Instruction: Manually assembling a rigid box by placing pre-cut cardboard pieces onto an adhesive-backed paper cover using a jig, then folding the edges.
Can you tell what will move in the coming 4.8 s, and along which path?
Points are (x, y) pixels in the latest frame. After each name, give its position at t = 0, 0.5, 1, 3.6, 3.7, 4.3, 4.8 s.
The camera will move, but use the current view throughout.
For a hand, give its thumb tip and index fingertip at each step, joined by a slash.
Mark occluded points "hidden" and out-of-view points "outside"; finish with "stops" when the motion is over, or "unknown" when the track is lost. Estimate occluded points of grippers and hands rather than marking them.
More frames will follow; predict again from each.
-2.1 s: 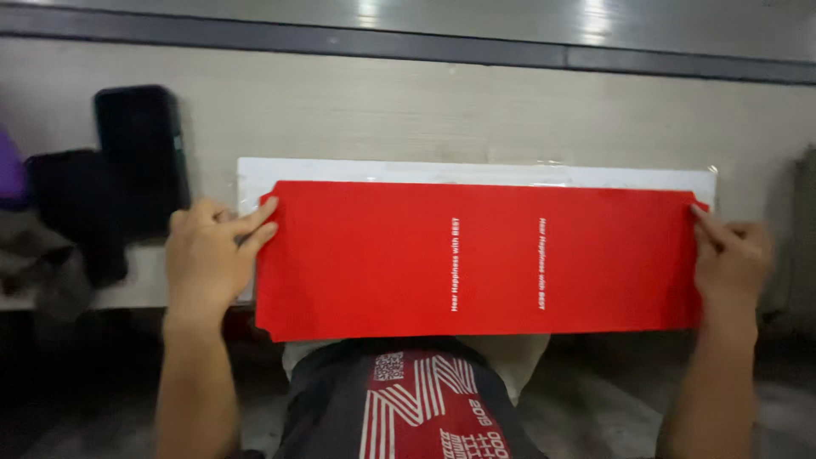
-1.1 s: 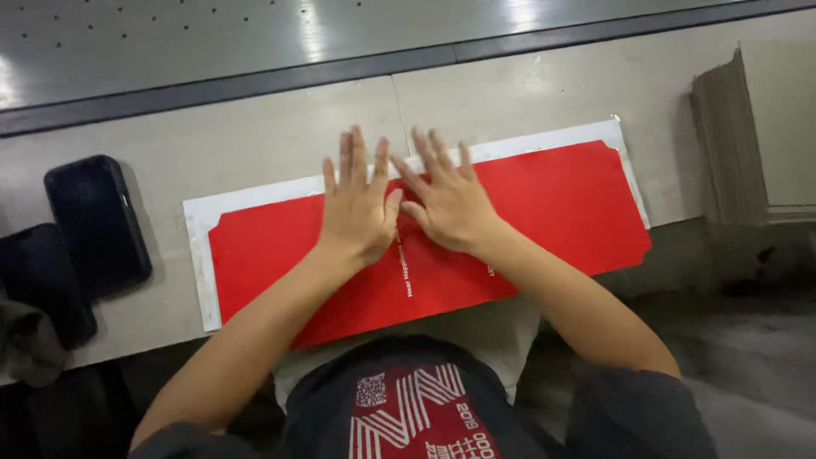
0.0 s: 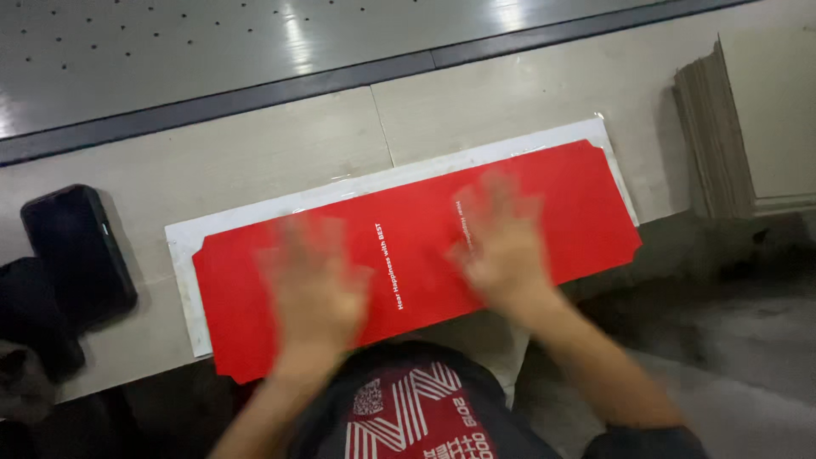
large grey cardboard panel: hidden hidden hidden hidden (507, 100) (519, 222) (532, 222)
left hand: (362, 279)/(332, 232) (255, 311)/(196, 284) (392, 290)/(362, 239) (405, 305)/(418, 256) (495, 286)/(483, 216) (373, 243)/(429, 231) (361, 277)/(377, 244)
right hand: (469, 256)/(473, 221) (601, 220)/(642, 187) (492, 207)/(509, 167) unknown

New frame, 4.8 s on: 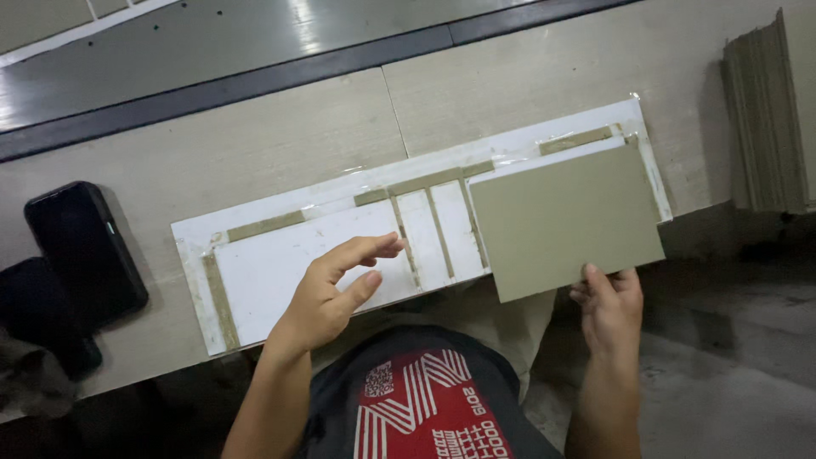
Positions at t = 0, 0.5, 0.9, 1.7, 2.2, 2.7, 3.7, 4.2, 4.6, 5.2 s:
stack of narrow cardboard strips: hidden hidden hidden hidden outside (387, 2) (375, 74) (493, 98) (495, 96) (524, 88)
left hand: (381, 282)/(396, 244) (349, 301)/(360, 267) (227, 307)/(221, 288) (292, 302)/(283, 256) (348, 295)/(312, 237) stops
right hand: (592, 274)/(598, 266) (582, 270)/(610, 283) (544, 58)/(545, 22) outside (428, 72)/(444, 11) (430, 24)/outside (380, 127)/(367, 45) (494, 146)/(489, 63) (501, 144)/(495, 81) (526, 107)/(510, 78)

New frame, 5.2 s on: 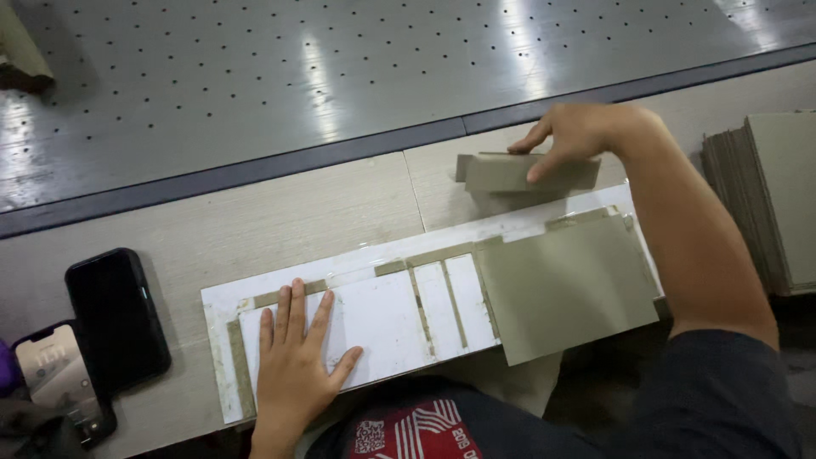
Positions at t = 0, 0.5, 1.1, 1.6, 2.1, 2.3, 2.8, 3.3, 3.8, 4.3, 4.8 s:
stack of narrow cardboard strips: (525, 172) (519, 154) (530, 159) stops
large grey cardboard panel: hidden hidden (815, 171) (662, 217) (335, 384) (333, 369) (335, 353) (336, 349) (335, 365) stops
narrow grey cardboard strip: hidden hidden hidden hidden hidden hidden hidden hidden (516, 142) (538, 154) (477, 311)
left hand: (360, 356)/(330, 301) (360, 355)/(330, 300) (343, 366)/(305, 311) (226, 443)/(191, 384) (332, 455)/(326, 412) (371, 440)/(359, 387) (361, 424)/(347, 369) (356, 421)/(341, 363) (350, 414)/(323, 350) (322, 397)/(300, 362) (476, 377)/(486, 339)
right hand: (528, 189)/(513, 161) (534, 156)/(524, 115) (772, 229)/(807, 211) (710, 314)/(713, 309) (382, 441)/(360, 421) (377, 424)/(358, 408) (374, 419)/(357, 403) (380, 412)/(358, 395) (549, 189)/(547, 149) (586, 188)/(585, 180) (490, 368)/(503, 330)

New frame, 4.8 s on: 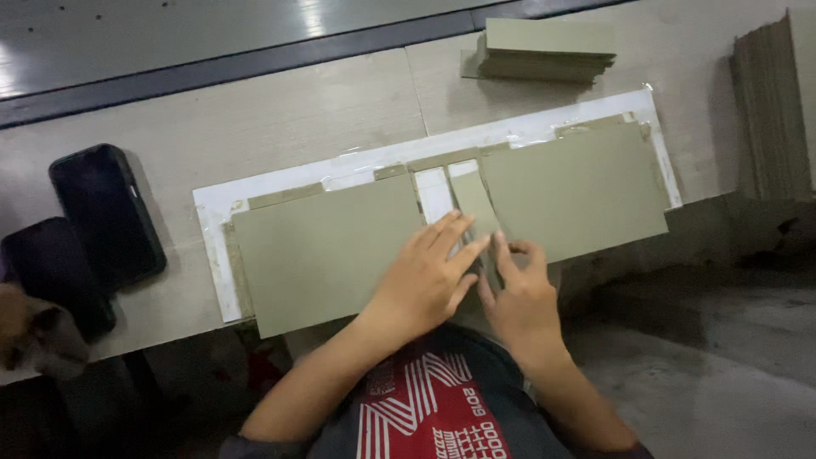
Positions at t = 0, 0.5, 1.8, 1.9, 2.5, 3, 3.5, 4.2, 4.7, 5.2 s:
narrow grey cardboard strip: (549, 36) (549, 36) (545, 40) (552, 32) (447, 236) (441, 222) (440, 231) stops
left hand: (473, 285)/(485, 246) (463, 260)/(482, 221) (465, 250)/(463, 211) (459, 255)/(457, 214) (437, 254)/(439, 223) (442, 241)/(440, 208) (440, 245)/(436, 211) (340, 264)/(321, 240) (338, 265)/(318, 232) (334, 264)/(316, 230)
right hand: (487, 282)/(502, 243) (474, 265)/(491, 231) (590, 66)/(581, 59) (610, 48)/(597, 44) (455, 297)/(468, 259) (442, 281)/(456, 250) (483, 237)/(466, 205) (384, 21)/outside outside (349, 74)/(291, 2)

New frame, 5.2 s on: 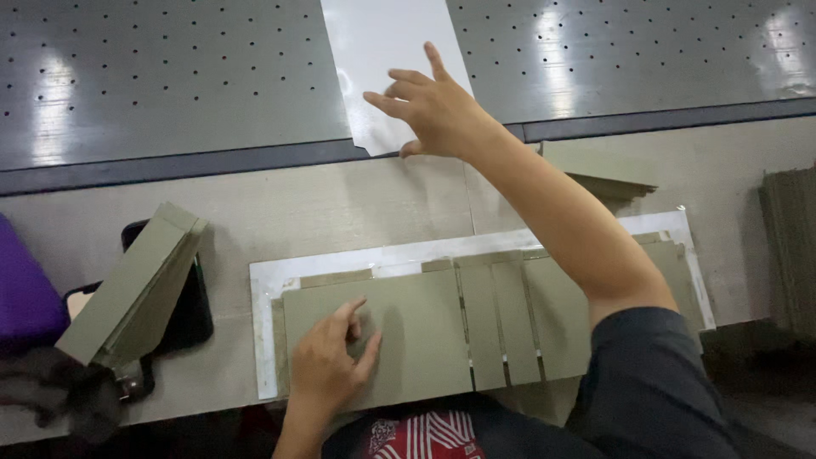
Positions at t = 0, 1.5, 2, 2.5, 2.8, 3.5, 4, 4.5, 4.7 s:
red paper cover with white backing: (395, 57) (565, 102) (557, 334) (594, 295) (537, 348) (488, 331) stops
left hand: (375, 343)/(363, 308) (311, 283)/(261, 239) (343, 243)/(330, 233) (163, 333)/(166, 294) (207, 334)/(198, 346) (262, 318)/(258, 300) (262, 313)/(261, 296) stops
right hand: (408, 163)/(370, 102) outside unknown

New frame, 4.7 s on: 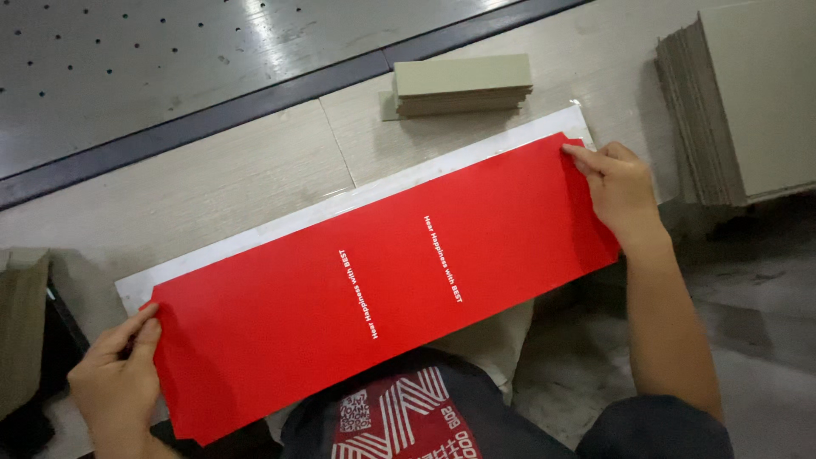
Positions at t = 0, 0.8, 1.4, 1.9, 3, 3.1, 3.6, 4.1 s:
red paper cover with white backing: (388, 282) (406, 277) (411, 273) (418, 270) (387, 278) stops
left hand: (151, 331)/(149, 312) (159, 333)/(165, 313) (168, 335)/(174, 308) (167, 332)/(172, 308) (302, 279)/(285, 237) (359, 274)/(328, 218) (217, 308)/(149, 275) (281, 340)/(227, 303)
right hand: (587, 167)/(569, 153) (605, 169)/(586, 151) (598, 159)/(588, 145) (611, 158)/(600, 141) (383, 260)/(381, 214) (372, 269)/(365, 211) (522, 166)/(552, 121) (499, 235)/(518, 185)

